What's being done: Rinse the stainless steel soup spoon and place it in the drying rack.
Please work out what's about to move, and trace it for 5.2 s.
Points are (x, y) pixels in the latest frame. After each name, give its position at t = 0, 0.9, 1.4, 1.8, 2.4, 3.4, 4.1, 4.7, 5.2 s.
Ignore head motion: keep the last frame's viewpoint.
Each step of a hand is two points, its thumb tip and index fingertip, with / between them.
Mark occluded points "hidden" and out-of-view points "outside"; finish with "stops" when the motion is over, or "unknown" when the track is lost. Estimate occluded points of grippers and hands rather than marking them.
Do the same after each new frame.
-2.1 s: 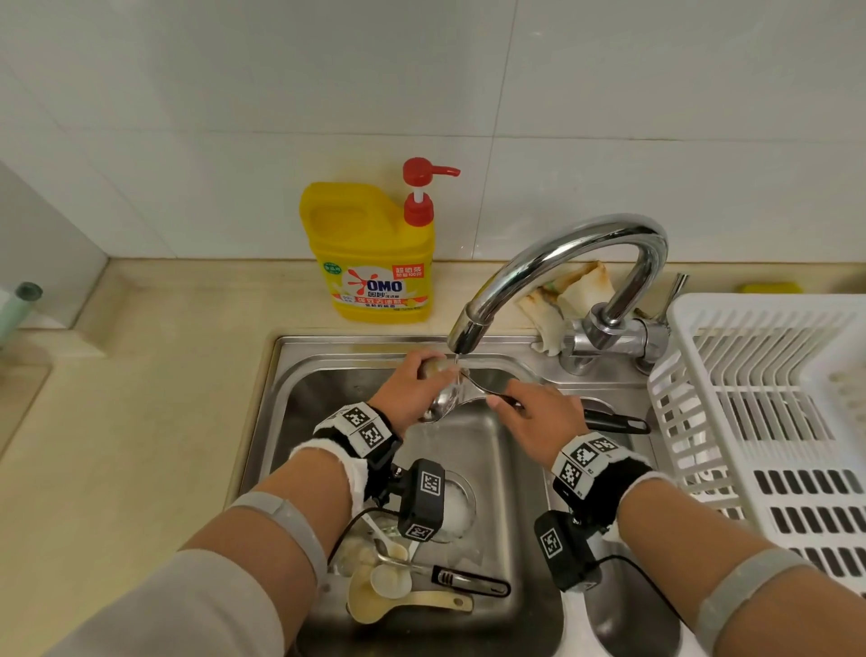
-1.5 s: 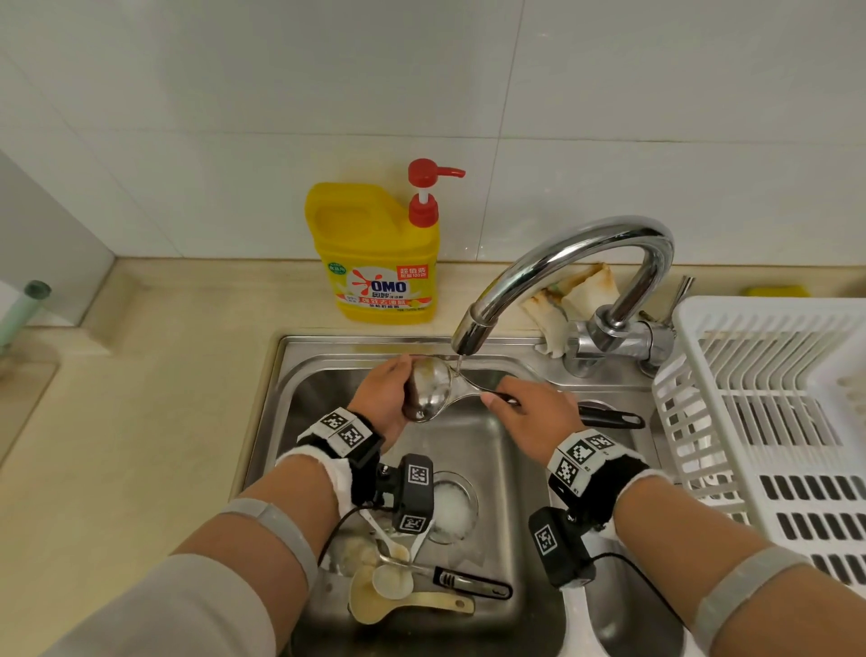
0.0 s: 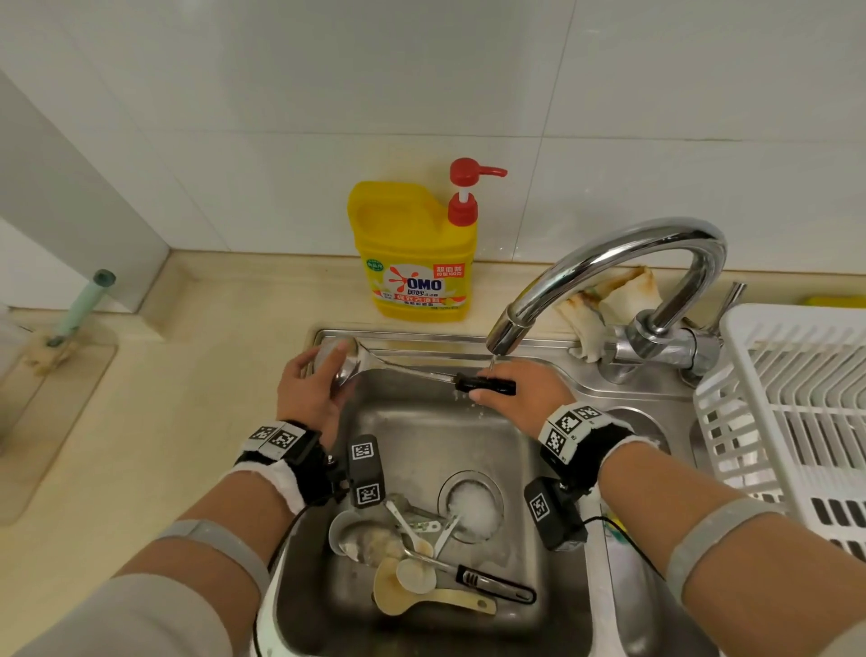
stainless steel soup ladle with black handle: (444, 378) (404, 364) (387, 368) (415, 370) (471, 374) (506, 384) (569, 421) (579, 419) (549, 443)
left hand: (341, 342)/(326, 345) (418, 364)/(431, 361) (399, 365)/(413, 362) (427, 359)/(442, 365) (482, 371)/(491, 374) (479, 371)/(484, 378) (466, 396)/(462, 370) (472, 414)/(471, 386) (443, 406)/(447, 401)
right hand: (472, 389)/(474, 382) (506, 366)/(491, 363) (488, 364)/(468, 366) (496, 383)/(484, 373) (496, 375)/(498, 389) (504, 386)/(502, 390) (559, 408)/(555, 415) (598, 413)/(580, 399) (548, 431)/(538, 417)

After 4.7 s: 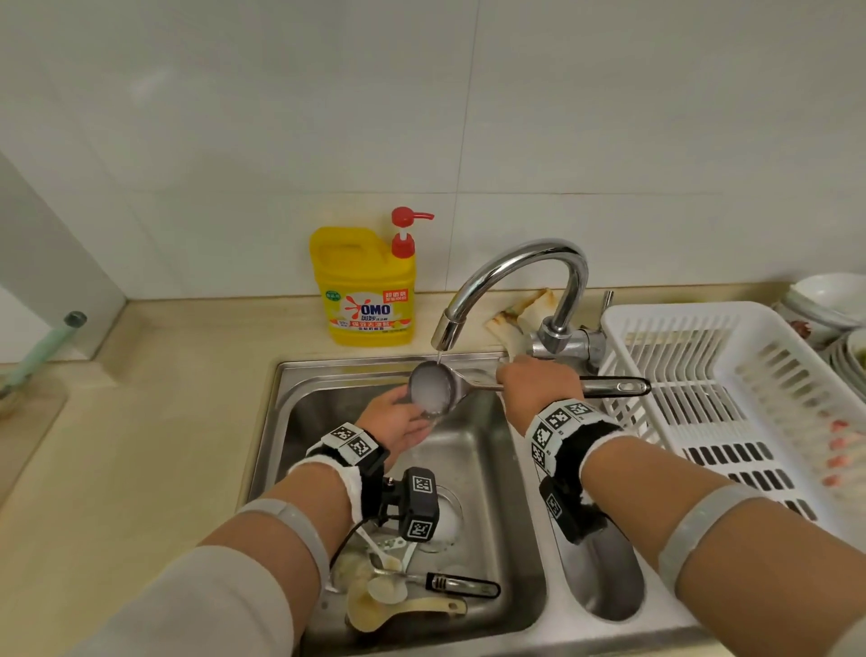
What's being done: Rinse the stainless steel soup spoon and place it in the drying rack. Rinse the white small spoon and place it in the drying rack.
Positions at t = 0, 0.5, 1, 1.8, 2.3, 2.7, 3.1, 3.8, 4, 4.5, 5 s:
stainless steel soup ladle with black handle: (506, 387) (487, 407) (602, 389) (794, 441) (783, 426) (725, 384) stops
small white spoon: (376, 547) (376, 547) (376, 547) (376, 547) (376, 547) (376, 547) (376, 547) (361, 529) (358, 532) (406, 455) (448, 388)
left hand: (426, 411)/(422, 391) (401, 405)/(403, 404) (478, 366)/(476, 357) (678, 373)/(674, 370) (658, 373)/(660, 373) (543, 411)/(548, 410) (385, 471)/(394, 473) (338, 480)/(346, 474) (326, 478)/(335, 471) (360, 467)/(369, 460) (424, 398)/(427, 394)
right hand: (522, 390)/(508, 384) (487, 410)/(478, 402) (595, 392)/(596, 393) (776, 436)/(786, 432) (777, 428)/(767, 393) (650, 377)/(640, 381) (456, 486)/(451, 486) (364, 539)/(369, 526) (359, 541)/(365, 539) (424, 453)/(422, 452) (463, 382)/(461, 385)

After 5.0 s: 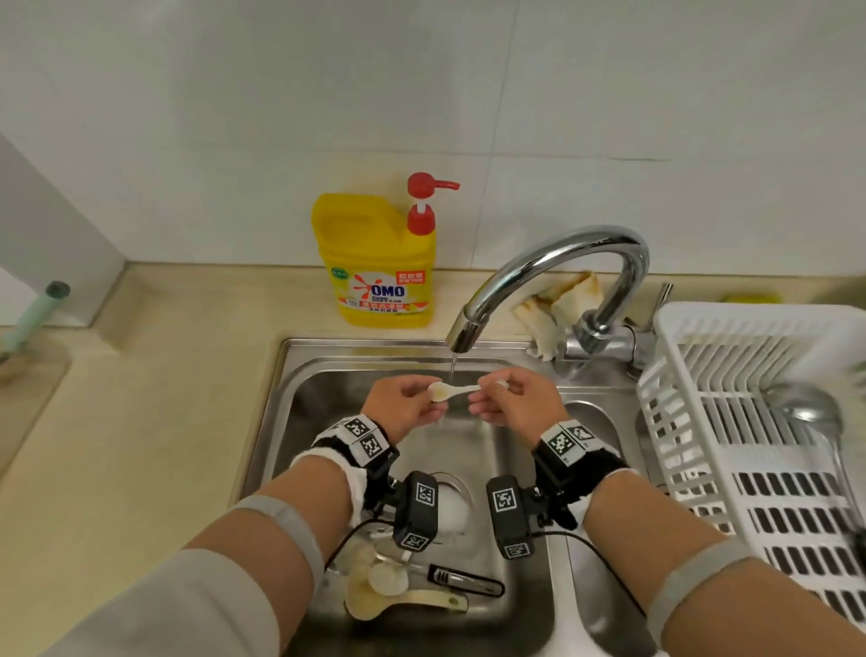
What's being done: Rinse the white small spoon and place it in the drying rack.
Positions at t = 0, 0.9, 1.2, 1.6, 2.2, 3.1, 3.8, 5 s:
small white spoon: (463, 390) (449, 383) (439, 378) (473, 383) (467, 382) (408, 380) (432, 375) (466, 377)
left hand: (437, 394)/(441, 388) (427, 384)/(432, 382) (416, 379)/(416, 380) (445, 377)/(452, 379) (441, 374)/(448, 372) (379, 372)/(385, 370) (408, 376)/(412, 375) (452, 375)/(458, 378)
right hand: (481, 382)/(479, 384) (470, 378)/(469, 380) (464, 377)/(462, 378) (498, 390)/(497, 388) (491, 390)/(486, 381) (432, 379)/(420, 374) (450, 366)/(445, 370) (487, 355)/(472, 370)

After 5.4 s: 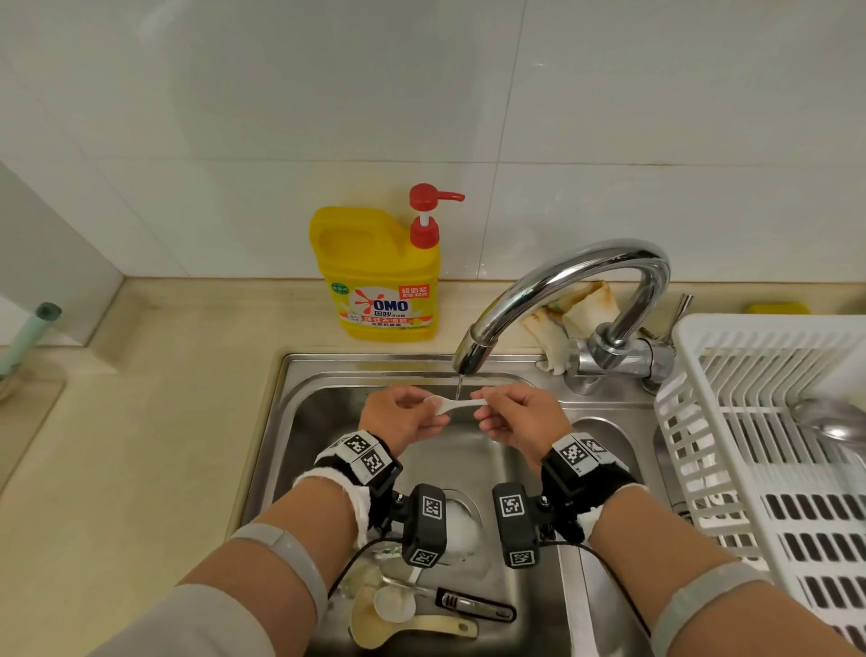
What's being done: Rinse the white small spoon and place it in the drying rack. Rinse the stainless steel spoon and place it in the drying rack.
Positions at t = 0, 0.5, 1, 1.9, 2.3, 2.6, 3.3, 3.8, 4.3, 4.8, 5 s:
small white spoon: (463, 404) (436, 407) (488, 460) (794, 563) (732, 542) (733, 546) (733, 557) hidden hidden hidden hidden
stainless steel serving spoon with black handle: (425, 592) (425, 592) (425, 592) (425, 592) (425, 592) (425, 592) (425, 592) (425, 592) (431, 591) (419, 572) (426, 529)
left hand: (437, 401)/(436, 401) (414, 398)/(416, 387) (475, 433)/(471, 417) (679, 480)/(674, 483) (649, 493)/(663, 503) (649, 486)/(654, 493) (641, 497)/(648, 504) (463, 513)/(469, 517) (348, 523)/(356, 525) (337, 498)/(340, 498) (336, 490)/(341, 491)
right hand: (485, 392)/(473, 397) (449, 415)/(438, 417) (479, 462)/(486, 455) (803, 584)/(788, 571) (733, 554)/(726, 546) (728, 546)/(729, 549) (727, 516)/(748, 528) (560, 517)/(554, 513) (444, 600)/(446, 586) (430, 575)/(426, 577) (430, 546)/(425, 534)

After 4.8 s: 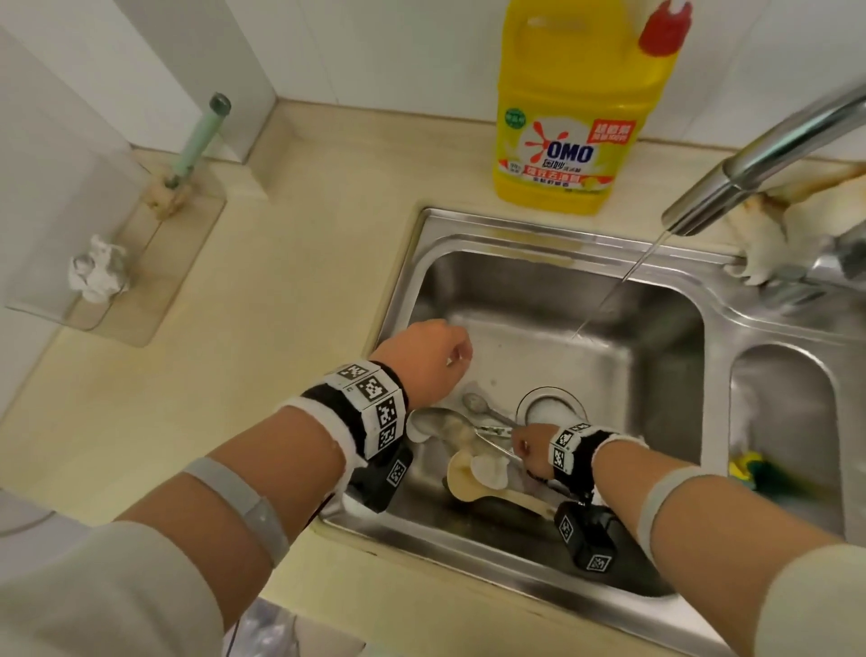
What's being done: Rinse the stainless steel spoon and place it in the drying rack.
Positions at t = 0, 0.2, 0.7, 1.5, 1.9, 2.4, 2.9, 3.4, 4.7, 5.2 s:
stainless steel serving spoon with black handle: (514, 454) (530, 418) (655, 348) (662, 308) (689, 312) (744, 316) (727, 313) (681, 310) (666, 318) (602, 298)
left hand: (466, 358)/(467, 360) (468, 349)/(471, 352) (547, 305)/(553, 283) (551, 287)/(551, 272) (572, 295)/(574, 279) (648, 302)/(616, 286) (597, 297)/(593, 294) (567, 276)/(575, 279) (559, 296)/(565, 284) (498, 259)/(503, 262)
right hand: (530, 459)/(525, 458) (539, 431)/(535, 420) (687, 361)/(679, 360) (706, 301)/(688, 298) (732, 302)/(718, 303) (790, 303)/(771, 301) (796, 300)/(773, 309) (733, 295)/(707, 302) (705, 306)/(689, 303) (623, 293)/(625, 304)

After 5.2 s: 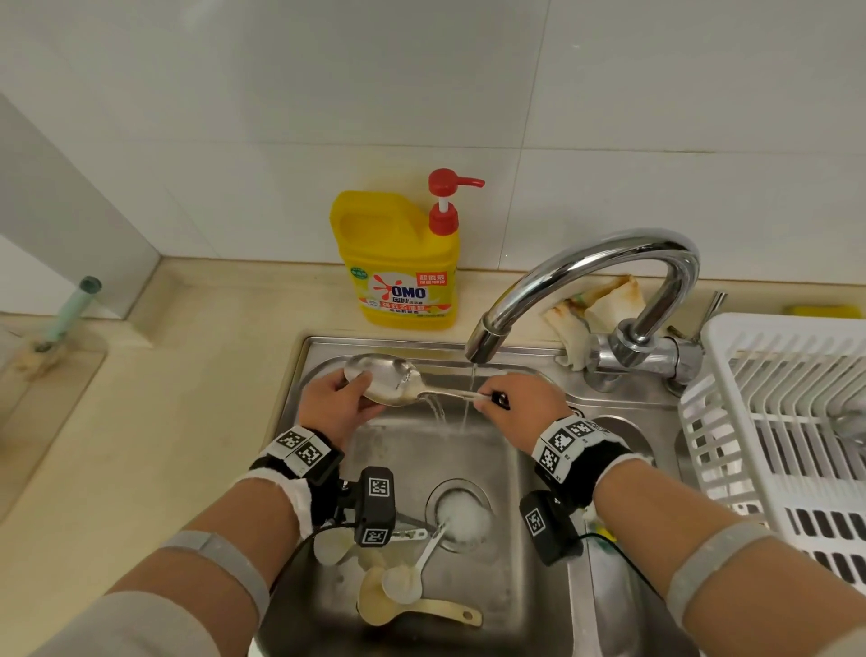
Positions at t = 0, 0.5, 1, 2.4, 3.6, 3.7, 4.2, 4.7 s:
stainless steel serving spoon with black handle: (471, 396) (437, 389) (463, 393) (399, 384) (415, 376) (408, 376) (390, 374) (473, 382)
left hand: (370, 379)/(375, 381) (329, 371)/(336, 379) (379, 389)/(386, 388) (295, 374)/(293, 379) (314, 385)/(307, 378) (310, 388)/(306, 382) (292, 383)/(296, 367) (378, 384)/(373, 379)
right hand: (473, 397)/(479, 405) (454, 377)/(451, 385) (467, 381)/(477, 398) (482, 380)/(474, 373) (485, 387)/(485, 367) (477, 386)/(477, 367) (476, 369)/(463, 365) (549, 372)/(537, 362)

